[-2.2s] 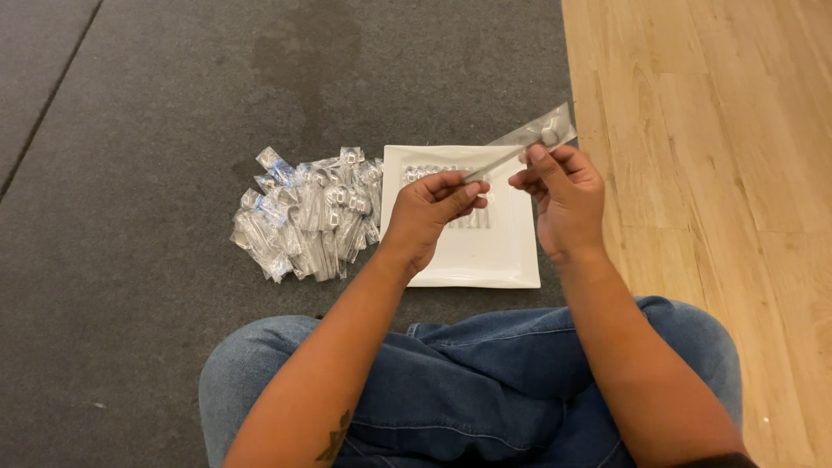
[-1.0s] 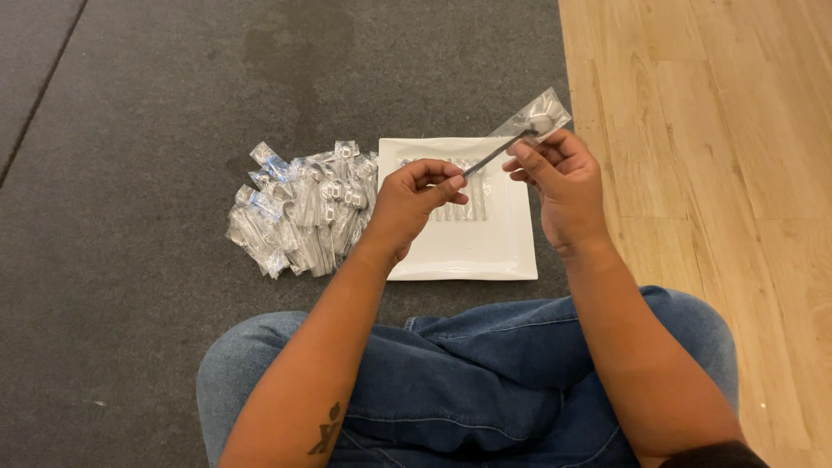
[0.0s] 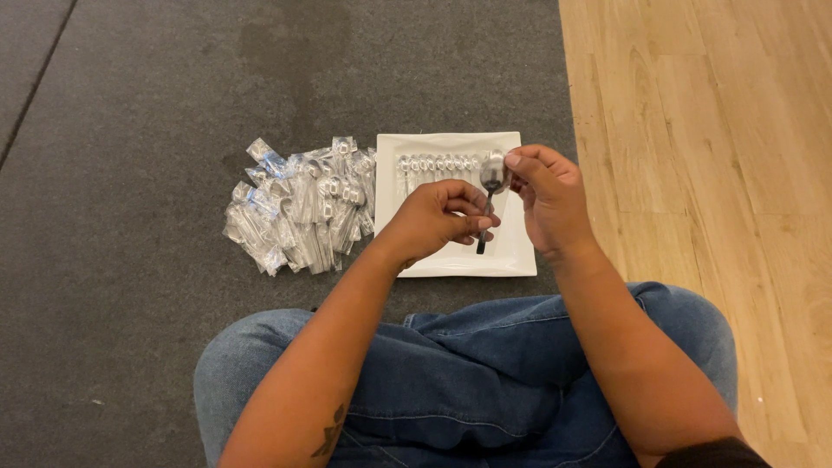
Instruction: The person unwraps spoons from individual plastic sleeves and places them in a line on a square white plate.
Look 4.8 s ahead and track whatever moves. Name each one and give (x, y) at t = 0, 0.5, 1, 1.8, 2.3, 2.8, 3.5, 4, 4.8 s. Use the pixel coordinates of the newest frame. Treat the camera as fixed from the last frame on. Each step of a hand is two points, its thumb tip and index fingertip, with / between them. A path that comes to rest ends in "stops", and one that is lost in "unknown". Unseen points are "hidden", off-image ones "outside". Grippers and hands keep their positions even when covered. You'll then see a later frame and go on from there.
metal spoon in clear plastic sleeve: (489, 200) (484, 198) (498, 216) (474, 186) (480, 191) (448, 162) (455, 167) (482, 214) (454, 239)
left hand: (493, 225)/(487, 207) (489, 221)/(485, 202) (497, 233)/(499, 216) (483, 207)/(475, 191) (485, 207)/(481, 191) (454, 173)/(445, 157) (461, 179)/(453, 165) (486, 268)/(484, 256) (449, 210)/(440, 195)
right hand: (507, 155)/(506, 160) (513, 148)/(503, 154) (502, 164)/(509, 175) (488, 168)/(489, 162) (497, 166)/(501, 166) (467, 217)/(463, 213) (472, 223)/(465, 205) (483, 192)/(484, 192) (460, 223)/(459, 221)

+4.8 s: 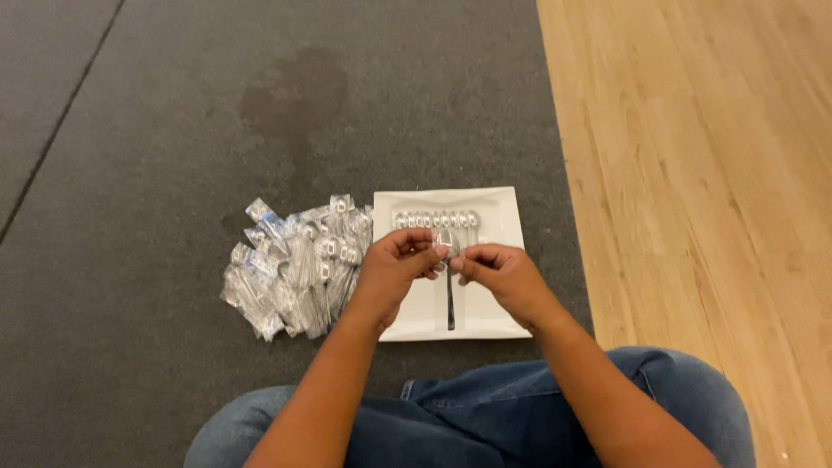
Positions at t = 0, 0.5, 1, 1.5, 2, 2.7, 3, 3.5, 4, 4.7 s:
metal spoon in clear plastic sleeve: (449, 278) (445, 271) (467, 297) (466, 287) (471, 277) (471, 277) (452, 263) (450, 265) (463, 274) (468, 272)
left hand: (443, 250)/(435, 236) (430, 237)/(423, 229) (459, 267)/(452, 255) (469, 313)/(466, 296) (466, 313)/(466, 299) (461, 258)/(456, 244) (439, 238)/(434, 230) (435, 240)/(430, 234) (452, 252)/(448, 243) (456, 250)/(450, 240)
right hand: (455, 263)/(453, 260) (462, 325)/(458, 294) (462, 281)/(465, 269) (463, 269)/(468, 260) (475, 270)/(476, 261) (477, 273)/(477, 265) (467, 295)/(466, 285) (479, 296)/(473, 279) (473, 271)/(478, 239) (478, 265)/(497, 246)

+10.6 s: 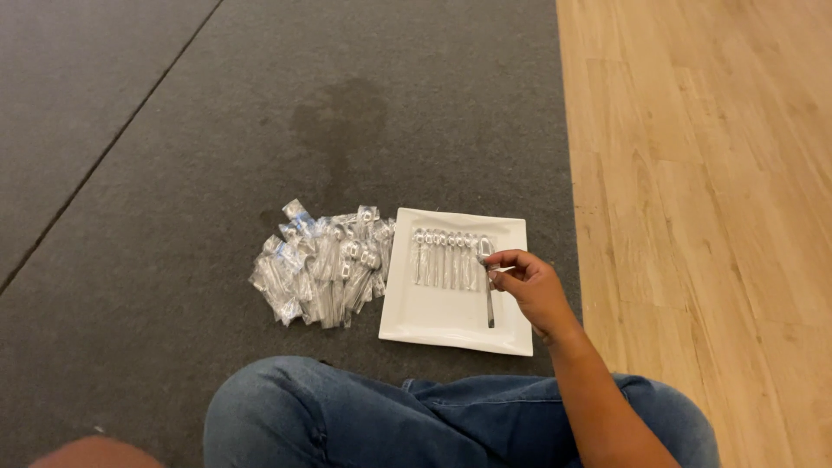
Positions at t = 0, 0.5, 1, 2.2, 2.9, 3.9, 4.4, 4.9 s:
metal spoon in clear plastic sleeve: (487, 282) (481, 283) (482, 284) (481, 281) (481, 285) (494, 297) (491, 297) (481, 296)
right hand: (486, 279)/(486, 259) (484, 279)/(485, 259) (485, 279)/(485, 259) (484, 275)/(484, 256) (483, 283)/(483, 263) (495, 294)/(496, 273) stops

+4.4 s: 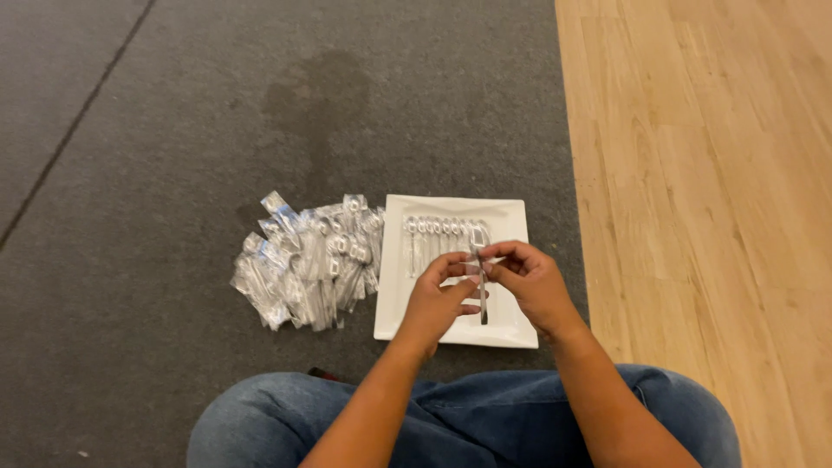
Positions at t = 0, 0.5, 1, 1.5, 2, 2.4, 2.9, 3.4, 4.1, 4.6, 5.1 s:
left hand: (476, 281)/(470, 256) (468, 267)/(461, 250) (469, 271)/(470, 260) (467, 260)/(473, 260) (469, 258)/(471, 257) (468, 259)/(470, 257) (471, 264)/(473, 261) (469, 264)/(475, 261) (472, 268)/(478, 264) (474, 269)/(480, 265) (458, 252)/(459, 248)
right hand: (483, 269)/(484, 250) (481, 269)/(482, 248) (490, 261)/(493, 243) (490, 259)/(496, 248) (487, 264)/(497, 249) (489, 261)/(508, 252) (491, 264)/(511, 263) (492, 262)/(501, 242) (505, 251)/(498, 256) (518, 242)/(505, 249) (471, 272)/(471, 262)

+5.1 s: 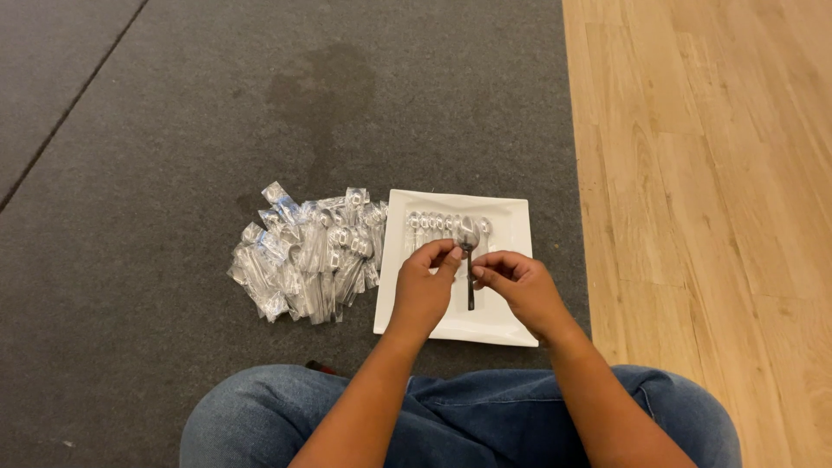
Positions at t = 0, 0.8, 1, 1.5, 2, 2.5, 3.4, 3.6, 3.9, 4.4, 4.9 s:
metal spoon in clear plastic sleeve: (469, 263) (514, 248) (507, 247) (500, 247) stops
left hand: (457, 251)/(458, 246) (436, 244)/(437, 223) stops
right hand: (470, 271)/(470, 261) (517, 251)/(519, 249) (512, 251)/(514, 249) (502, 254)/(510, 246) (502, 251)/(510, 236) (501, 251)/(505, 239) (503, 252)/(505, 237) (503, 252)/(504, 237) (515, 243)/(517, 232) (499, 254)/(506, 241) (500, 254)/(504, 241)

